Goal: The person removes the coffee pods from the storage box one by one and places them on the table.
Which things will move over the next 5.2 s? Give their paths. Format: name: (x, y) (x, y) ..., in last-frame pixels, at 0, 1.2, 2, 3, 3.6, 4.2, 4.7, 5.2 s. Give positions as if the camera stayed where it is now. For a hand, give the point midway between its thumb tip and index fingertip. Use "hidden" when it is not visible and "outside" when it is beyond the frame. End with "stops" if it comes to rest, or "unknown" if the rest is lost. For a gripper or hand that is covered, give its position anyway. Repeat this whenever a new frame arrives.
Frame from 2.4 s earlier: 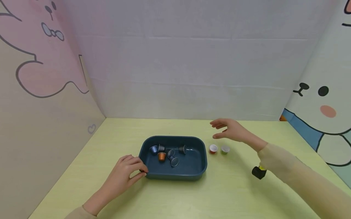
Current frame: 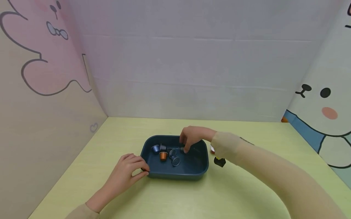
dark coffee pod with silver inside: (184, 149) (178, 157) (175, 144) (184, 138) (194, 140) (205, 142) (212, 145) (215, 150)
right hand: (181, 148) (177, 157) (172, 144) (181, 137) (192, 140) (203, 143) (210, 147) (213, 152)

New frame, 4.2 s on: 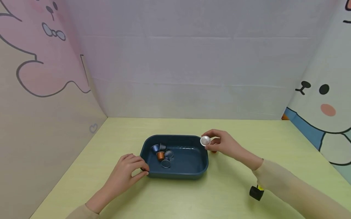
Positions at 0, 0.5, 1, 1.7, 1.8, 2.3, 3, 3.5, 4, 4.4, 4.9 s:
dark coffee pod with silver inside: (205, 141) (212, 144) (215, 149) (216, 154) (216, 155) (216, 158) stops
right hand: (203, 143) (210, 146) (213, 151) (215, 156) (215, 156) (214, 160) stops

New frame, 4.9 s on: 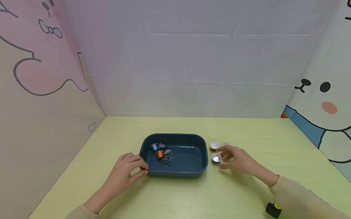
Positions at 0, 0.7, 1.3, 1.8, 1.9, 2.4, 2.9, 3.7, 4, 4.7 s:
right hand: (217, 159) (218, 145) (212, 135) (202, 130) (199, 129) (187, 126) (176, 124) (159, 140) (159, 149) (162, 160)

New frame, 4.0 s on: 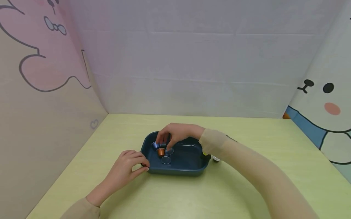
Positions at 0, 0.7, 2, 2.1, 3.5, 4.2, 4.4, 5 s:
dark coffee pod with white inside: (166, 160) (166, 159) (161, 153) (161, 151) (172, 140) (187, 138) (191, 138) (203, 142)
right hand: (160, 147) (164, 158) (159, 154) (158, 152) (170, 141) (186, 139) (189, 140) (202, 143)

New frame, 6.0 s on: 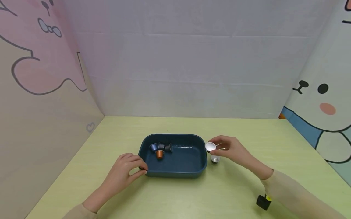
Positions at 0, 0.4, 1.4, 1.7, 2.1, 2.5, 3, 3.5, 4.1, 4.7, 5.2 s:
dark coffee pod with white inside: (211, 147) (213, 149) (221, 153) (223, 154) (226, 154) (228, 155) (229, 156) (229, 158) stops
right hand: (209, 148) (211, 150) (220, 153) (222, 153) (225, 153) (226, 154) (227, 155) (227, 157) stops

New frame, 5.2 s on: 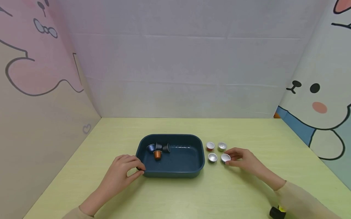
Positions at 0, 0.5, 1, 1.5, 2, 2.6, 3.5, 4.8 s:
right hand: (224, 158) (225, 158) (227, 155) (227, 146) (223, 138) (208, 135) (180, 134) (165, 148)

